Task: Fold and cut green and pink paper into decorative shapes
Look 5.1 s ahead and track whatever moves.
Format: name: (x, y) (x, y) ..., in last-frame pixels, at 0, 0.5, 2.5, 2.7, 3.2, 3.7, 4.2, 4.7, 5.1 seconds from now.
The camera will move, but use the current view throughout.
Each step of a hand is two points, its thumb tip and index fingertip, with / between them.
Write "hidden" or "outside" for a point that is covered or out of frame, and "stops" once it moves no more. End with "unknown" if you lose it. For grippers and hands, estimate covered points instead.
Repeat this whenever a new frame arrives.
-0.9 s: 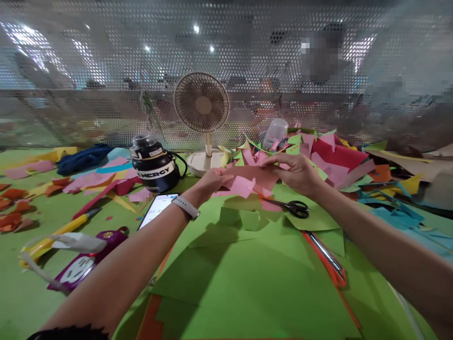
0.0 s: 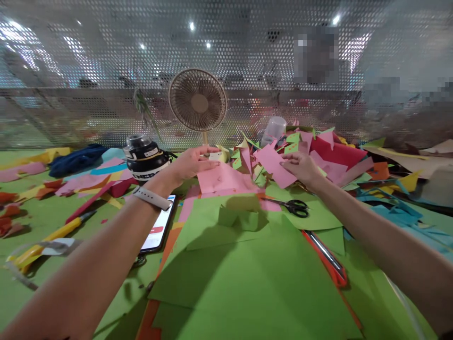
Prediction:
pink paper rectangle: (219, 178) (240, 168) (244, 178) (245, 177) (240, 174) (228, 186) (225, 257) (230, 272) (250, 257)
angular pink paper scrap: (275, 164) (261, 162) (269, 150) (269, 152) (264, 148) (253, 170) stops
left hand: (221, 167)/(223, 157) (235, 158)/(238, 155) (243, 165)/(240, 166) (243, 161)/(240, 161) (237, 158)/(236, 159) (222, 179)/(228, 179) (233, 237)/(241, 236) (231, 254)/(240, 251) (240, 290)/(244, 272)
right hand: (277, 164)/(279, 160) (272, 163)/(264, 156) (280, 146)/(283, 147) (280, 148)/(282, 147) (275, 147)/(277, 140) (259, 152)/(260, 137) (269, 282)/(248, 263) (267, 289)/(252, 288) (266, 272)/(262, 277)

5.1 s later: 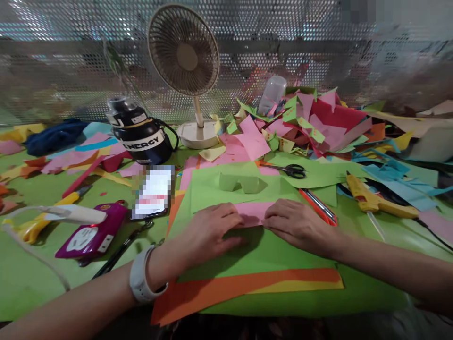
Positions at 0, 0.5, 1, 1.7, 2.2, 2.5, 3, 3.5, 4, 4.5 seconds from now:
pink paper rectangle: (253, 212) (252, 209) (247, 211) (244, 210) (250, 208) stops
left hand: (245, 238)/(249, 225) (242, 220)/(242, 224) (229, 218)/(224, 223) (280, 300)/(265, 222) (279, 292)/(263, 222) (276, 285)/(267, 216) (276, 284)/(270, 215) (278, 284)/(270, 215) (278, 283)/(271, 215) (271, 262)/(263, 214)
right hand: (268, 223)/(264, 228) (264, 220)/(263, 220) (264, 216)/(265, 219) (265, 214)/(267, 218) (272, 211)/(277, 217) (278, 212)/(282, 216) (286, 206)/(285, 207) (268, 251)/(260, 215) (281, 247)/(275, 212) (275, 228)/(268, 214)

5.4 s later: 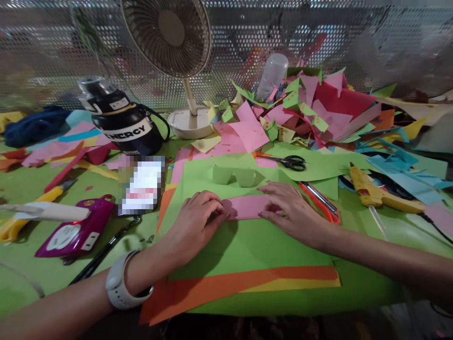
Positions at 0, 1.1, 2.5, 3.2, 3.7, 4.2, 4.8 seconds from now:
pink paper rectangle: (246, 207) (242, 206) (255, 205) (256, 208) (250, 209) (239, 208) (240, 201)
small green paper sheet: (229, 182) (229, 182) (229, 182) (229, 182) (229, 182) (229, 182) (226, 170)
left hand: (228, 214)/(224, 218) (279, 298)/(264, 218) (277, 294)/(253, 219) (277, 295)/(253, 220) (249, 290)/(224, 224) (217, 204)/(196, 208) (192, 174)/(177, 156)
right hand: (262, 212)/(265, 214) (264, 211)/(265, 214) (253, 251)/(250, 207) (275, 253)/(272, 212) (278, 249)/(274, 212) (264, 239)/(261, 206) (268, 239)/(265, 203)

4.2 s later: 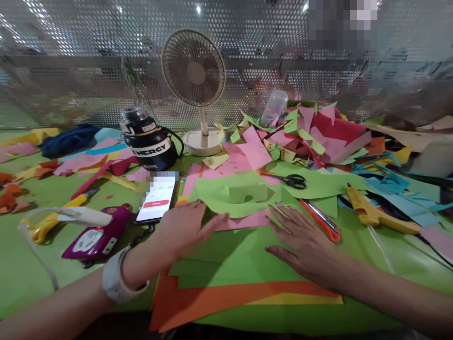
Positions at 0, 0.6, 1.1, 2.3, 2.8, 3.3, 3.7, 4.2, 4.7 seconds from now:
pink paper rectangle: (244, 221) (245, 214) (249, 210) (247, 210) (255, 211) (251, 211) (248, 211) stops
orange utility knife: (321, 219) (321, 219) (321, 219) (321, 219) (321, 219) (321, 219) (321, 219) (340, 230) (326, 219)
left hand: (226, 216)/(206, 220) (204, 188)/(192, 171) (267, 277)/(254, 221) (263, 270)/(254, 222) (267, 218)/(245, 229) (249, 222)/(227, 233) (230, 227)/(203, 237) (238, 214)/(216, 229) (262, 265)/(266, 219)
right hand: (268, 252)/(265, 220) (272, 252)/(269, 218) (279, 225)/(277, 214) (262, 221)/(281, 227) (261, 220)/(278, 227) (259, 223)/(277, 227) (266, 223)/(285, 229) (309, 210)/(329, 221) (318, 220)/(326, 216)

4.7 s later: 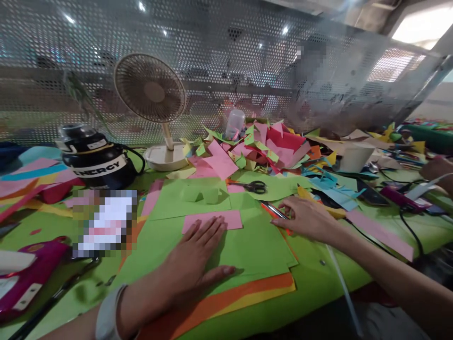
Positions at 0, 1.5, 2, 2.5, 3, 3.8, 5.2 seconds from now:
pink paper rectangle: (213, 221) (200, 223) stops
orange utility knife: (277, 214) (267, 221) (268, 222) (267, 221) (265, 224) (264, 228) (263, 229)
left hand: (228, 271)/(229, 224) (229, 279)/(222, 226) (229, 280)/(223, 226) (230, 277)/(222, 227) (232, 279)/(221, 228) (233, 278)/(221, 228) (218, 271)/(210, 225)
right hand: (274, 217)/(281, 213) (279, 224)/(267, 216) (279, 225)/(267, 218) (279, 226)/(267, 217) (276, 229)/(265, 220) (277, 234)/(265, 224) (274, 234)/(263, 225)

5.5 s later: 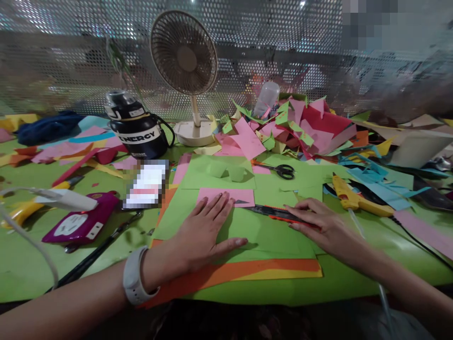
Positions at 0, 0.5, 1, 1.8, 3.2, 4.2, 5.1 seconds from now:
orange utility knife: (285, 216) (281, 216) (283, 216) (275, 217) (270, 217) (252, 217) (248, 219)
left hand: (243, 244)/(235, 202) (244, 245)/(237, 201) (251, 244)/(238, 199) (232, 246)/(226, 200) (224, 246)/(221, 199) (224, 249)/(219, 200) (214, 242)/(211, 198)
right hand: (295, 221)/(281, 210) (291, 223)/(279, 212) (293, 222)/(280, 209) (288, 223)/(274, 213) (282, 224)/(268, 212) (267, 224)/(252, 215) (264, 224)/(251, 216)

